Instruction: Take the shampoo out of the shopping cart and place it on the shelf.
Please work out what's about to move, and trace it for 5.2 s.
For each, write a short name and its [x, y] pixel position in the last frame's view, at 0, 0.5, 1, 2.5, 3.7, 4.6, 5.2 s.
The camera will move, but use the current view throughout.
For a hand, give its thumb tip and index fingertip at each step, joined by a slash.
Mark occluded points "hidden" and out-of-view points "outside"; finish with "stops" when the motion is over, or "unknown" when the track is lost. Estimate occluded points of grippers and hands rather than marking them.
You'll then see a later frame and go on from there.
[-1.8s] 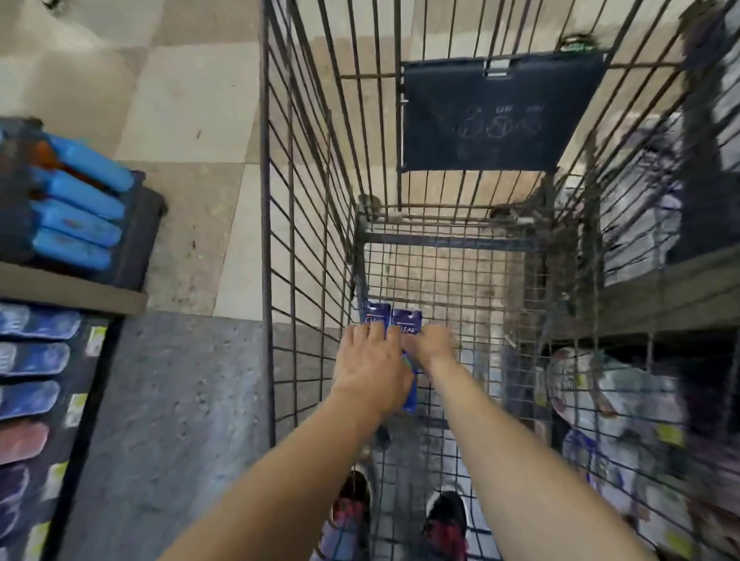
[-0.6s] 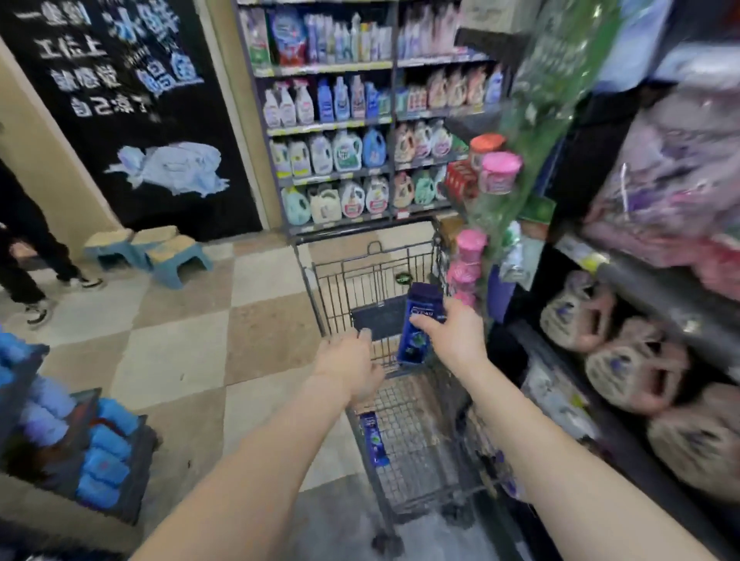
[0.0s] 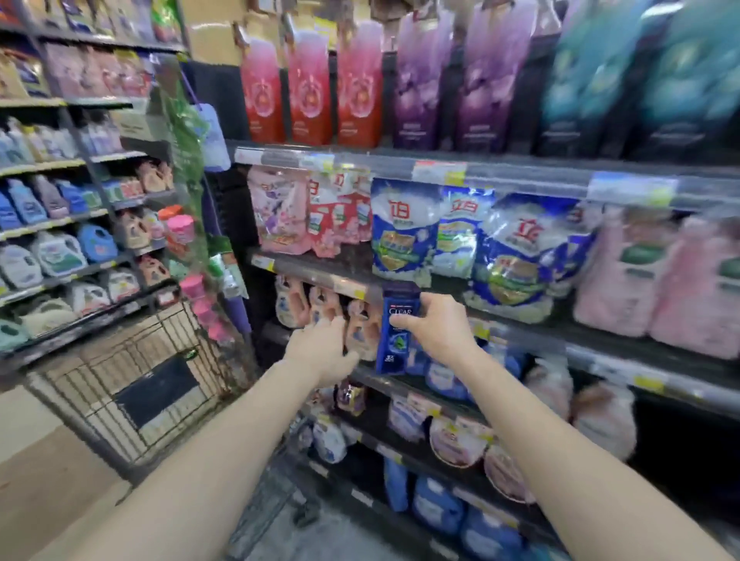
blue CLEAR shampoo bottle: [397, 331] outside outside outside outside stops
left hand: [357, 350]/[339, 328] outside outside outside outside [350, 451]/[315, 436] [177, 423]/[152, 426]
right hand: [391, 315]/[397, 307] outside outside outside outside [388, 422]/[370, 406] [220, 396]/[218, 393]

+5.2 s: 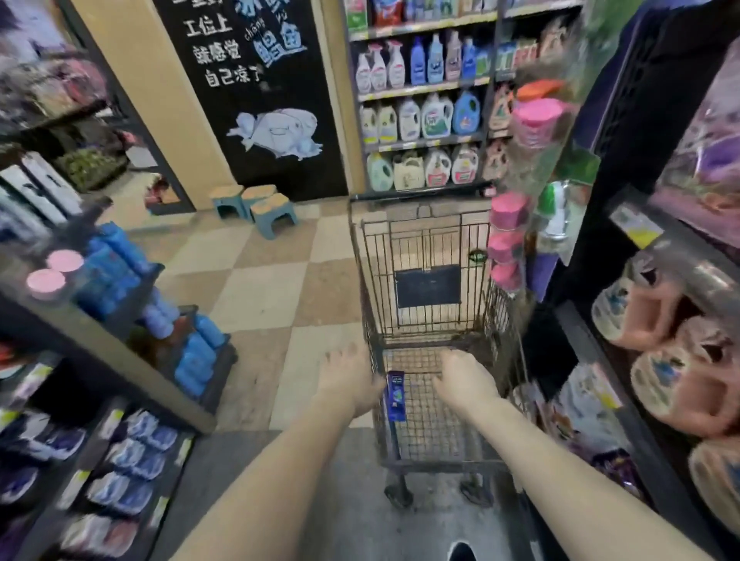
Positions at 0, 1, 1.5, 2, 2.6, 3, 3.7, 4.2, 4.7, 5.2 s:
blue CLEAR shampoo bottle: [395, 396] [397, 397] [416, 382] [447, 311] [666, 427] hidden hidden hidden hidden hidden
left hand: [381, 373]/[366, 353] [402, 347]/[395, 339] [411, 342]/[403, 333] [421, 316]/[414, 304] [555, 379]/[559, 330] unknown
right hand: [436, 376]/[437, 369] [393, 378]/[398, 381] [409, 373]/[418, 369] [444, 309]/[450, 300] [672, 410]/[704, 387] unknown

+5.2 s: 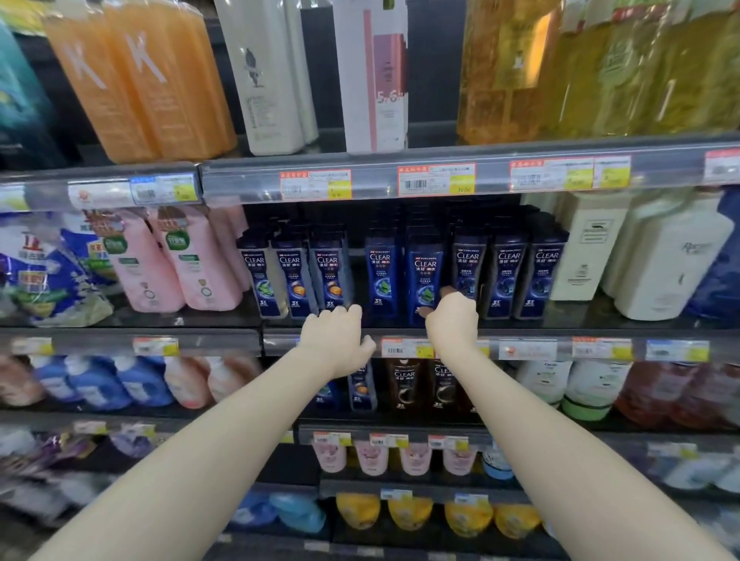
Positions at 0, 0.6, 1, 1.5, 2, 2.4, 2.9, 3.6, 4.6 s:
left hand: [369, 335]/[354, 317] [364, 334]/[350, 315] [361, 333]/[349, 313] [381, 302]/[362, 296] [380, 298]/[365, 297] [382, 298]/[366, 298] [412, 303]/[397, 281] [415, 295]/[404, 300] [406, 304]/[398, 289]
right hand: [424, 311]/[438, 310] [422, 304]/[436, 296] [422, 304]/[436, 295] [412, 300]/[422, 292] [393, 304]/[395, 303] [396, 302]/[397, 300] [429, 295]/[436, 287] [430, 297]/[430, 301] [425, 310]/[432, 297]

